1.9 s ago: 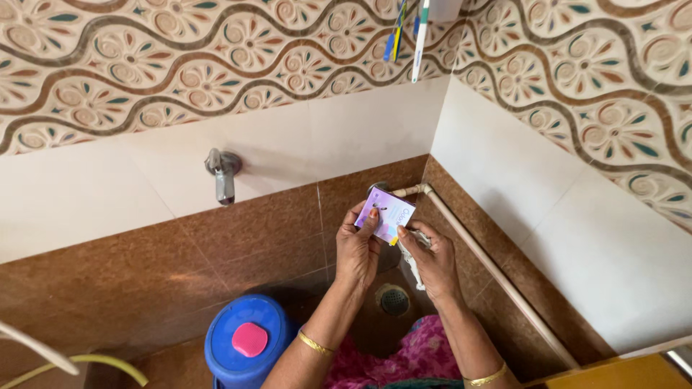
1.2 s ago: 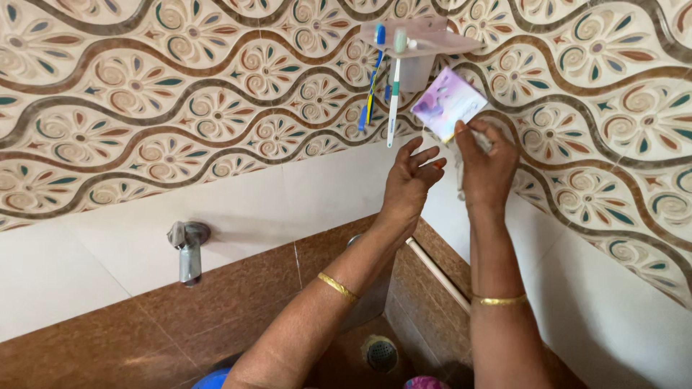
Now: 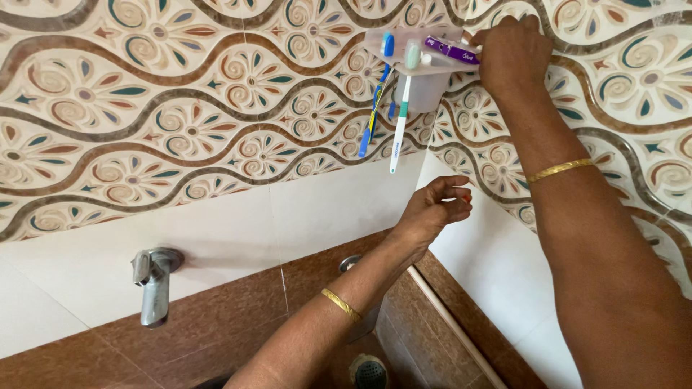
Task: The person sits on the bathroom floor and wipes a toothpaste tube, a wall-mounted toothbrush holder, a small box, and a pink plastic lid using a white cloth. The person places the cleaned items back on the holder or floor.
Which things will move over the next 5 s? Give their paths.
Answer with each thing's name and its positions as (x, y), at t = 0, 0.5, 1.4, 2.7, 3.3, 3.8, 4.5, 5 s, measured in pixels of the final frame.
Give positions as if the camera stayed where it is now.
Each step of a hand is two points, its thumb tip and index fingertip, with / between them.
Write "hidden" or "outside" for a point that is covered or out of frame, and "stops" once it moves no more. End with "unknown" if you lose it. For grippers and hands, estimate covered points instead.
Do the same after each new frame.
white cloth: (463, 134) (424, 226) (337, 375) (311, 388) outside outside outside outside
left hand: (466, 208)/(468, 183) (393, 232)/(402, 224) outside outside/(227, 381) outside/(272, 362) (260, 387)/(303, 350) outside/(309, 355) outside/(324, 384)
right hand: (488, 54)/(480, 39) (443, 190)/(428, 195) (331, 361)/(327, 355) (307, 368)/(301, 364) outside outside outside outside

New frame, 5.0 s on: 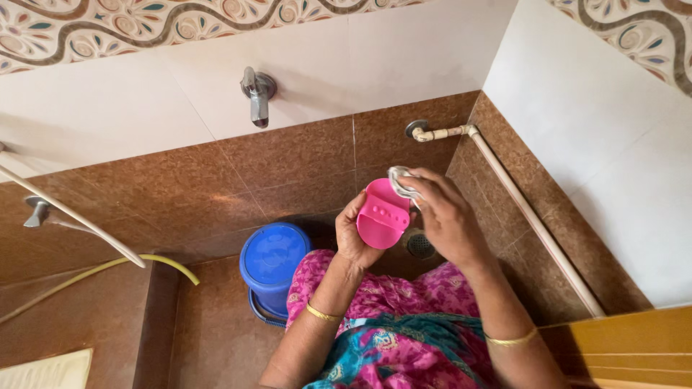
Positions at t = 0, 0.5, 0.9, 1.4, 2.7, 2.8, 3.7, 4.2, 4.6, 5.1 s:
white cloth: (402, 182) (414, 198) (343, 203) (383, 198) (356, 212) (355, 212) (394, 177) (407, 211) (441, 203) (416, 216)
pink oval plastic scrubber: (384, 214) (388, 210) (378, 189) (373, 201) (377, 196) (376, 193) (381, 207) (378, 212) (377, 202) (373, 194)
left hand: (362, 194)/(385, 186) (365, 187)/(386, 179) (342, 173)/(381, 154) (344, 178)/(376, 157) (338, 191)/(366, 178) (335, 188)/(362, 176) (370, 200)/(380, 191) (368, 200)/(380, 194) (365, 194)/(373, 187) (359, 192)/(364, 182)
right hand: (411, 198)/(398, 177) (435, 220)/(418, 196) (368, 229)/(346, 206) (382, 211)/(377, 184) (363, 219)/(355, 202) (367, 222)/(354, 209) (397, 186)/(395, 167) (403, 219)/(406, 202) (435, 203)/(439, 189) (412, 205)/(417, 194)

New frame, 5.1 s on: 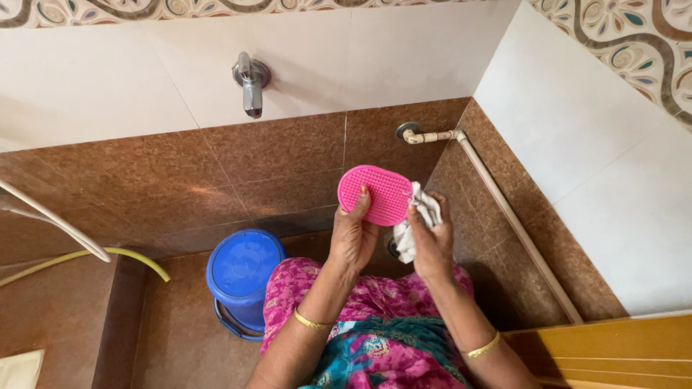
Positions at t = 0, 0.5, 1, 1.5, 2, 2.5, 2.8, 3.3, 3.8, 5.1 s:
white cloth: (416, 219) (422, 203) (402, 220) (402, 209) (410, 222) (358, 222) (379, 228) (368, 240) (369, 196) (387, 190)
pink oval plastic scrubber: (375, 196) (391, 231) (378, 210) (375, 200) (372, 205) (373, 207) (371, 207) (365, 212) (374, 217) (375, 209)
left hand: (361, 193)/(366, 183) (390, 220)/(389, 192) (374, 195)/(377, 188) (367, 191)/(369, 183) (345, 188)/(370, 178) (329, 193)/(377, 177) (325, 187)/(377, 178) (316, 194)/(367, 182) (348, 190)/(374, 184) (354, 190)/(375, 174)
right hand: (414, 208)/(418, 197) (426, 213)/(418, 193) (401, 221)/(408, 207) (395, 218)/(407, 198) (404, 218)/(405, 208) (368, 227)/(355, 207) (384, 229)/(371, 214) (359, 253)/(347, 236) (368, 206)/(360, 188) (386, 197)/(378, 180)

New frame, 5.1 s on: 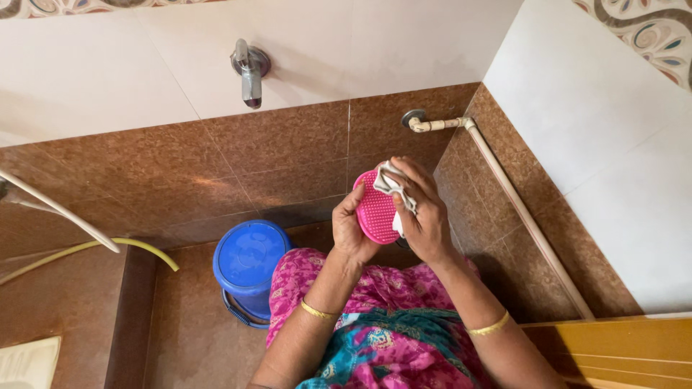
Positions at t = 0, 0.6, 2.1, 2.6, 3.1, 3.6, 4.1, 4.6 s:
white cloth: (394, 188) (416, 229) (401, 207) (371, 227) (421, 194) (426, 187) (422, 142) (365, 168)
pink oval plastic scrubber: (381, 206) (370, 207) (372, 208) (375, 207) (386, 198) (395, 197) (388, 168) (381, 128)
left hand: (359, 187)/(381, 171) (338, 184)/(370, 167) (335, 182)/(373, 166) (345, 183)/(381, 170) (357, 163)/(393, 161) (388, 222)/(404, 159) (376, 171)/(398, 138) (347, 105)/(381, 80)
right hand: (393, 195)/(385, 177) (420, 218)/(404, 203) (398, 217)/(382, 199) (364, 245)/(362, 214) (420, 189)/(417, 168) (442, 204)/(418, 181) (418, 139)/(411, 113) (372, 175)/(363, 141)

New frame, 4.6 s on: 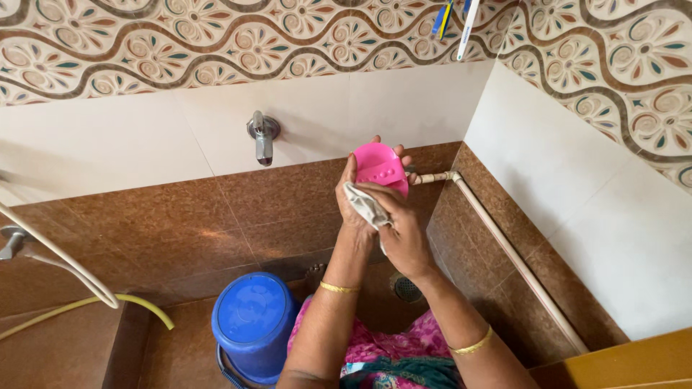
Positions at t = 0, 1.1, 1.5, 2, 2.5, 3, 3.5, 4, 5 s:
white cloth: (368, 207) (359, 237) (375, 208) (402, 195) (364, 225) (392, 215) (448, 205) (408, 207) (436, 211)
pink oval plastic scrubber: (379, 175) (362, 201) (370, 204) (380, 215) (377, 214) (380, 212) (395, 208) (407, 238) (406, 211)
left hand: (352, 157)/(378, 138) (330, 191)/(350, 168) (343, 195)/(367, 170) (349, 198)/(375, 182) (335, 199)/(375, 174) (367, 200)/(372, 178) (387, 202)/(383, 194) (412, 242)/(419, 208) (406, 220)/(397, 191)
right hand: (374, 213)/(365, 185) (373, 249)/(358, 228) (380, 218)/(378, 187) (402, 198)/(396, 176) (380, 225)/(369, 225) (391, 222)/(389, 205) (440, 201)/(444, 190) (403, 209)/(404, 188) (426, 213)/(419, 205)

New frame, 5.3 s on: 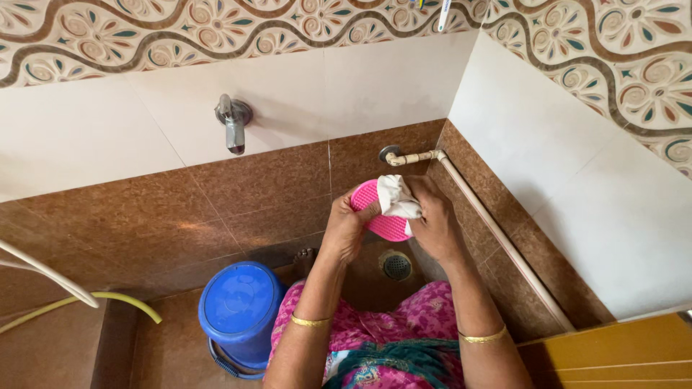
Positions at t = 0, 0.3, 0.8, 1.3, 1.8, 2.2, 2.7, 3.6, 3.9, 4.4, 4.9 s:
white cloth: (398, 198) (404, 200) (411, 191) (390, 217) (375, 203) (388, 215) (359, 229) (407, 208) (364, 209) (355, 246) (357, 224)
pink oval plastic scrubber: (383, 211) (360, 190) (387, 220) (357, 201) (374, 194) (364, 197) (365, 195) (365, 211) (364, 209) (352, 208) (360, 204)
left hand: (381, 202)/(382, 189) (347, 182)/(349, 175) (392, 207)/(394, 202) (342, 188)/(347, 185) (349, 191)/(368, 184) (316, 188)/(355, 173) (312, 189)/(354, 175) (332, 191)/(371, 178) (344, 191)/(374, 180) (318, 188)/(358, 174) (335, 194)/(363, 178)
right hand: (405, 208)/(399, 188) (394, 208)/(390, 201) (412, 207)/(410, 195) (383, 222)/(385, 204) (371, 212)/(377, 181) (391, 215)/(378, 195) (357, 240)/(347, 220) (403, 211)/(395, 196) (363, 213)/(360, 188) (358, 255)/(349, 233) (355, 237)/(355, 205)

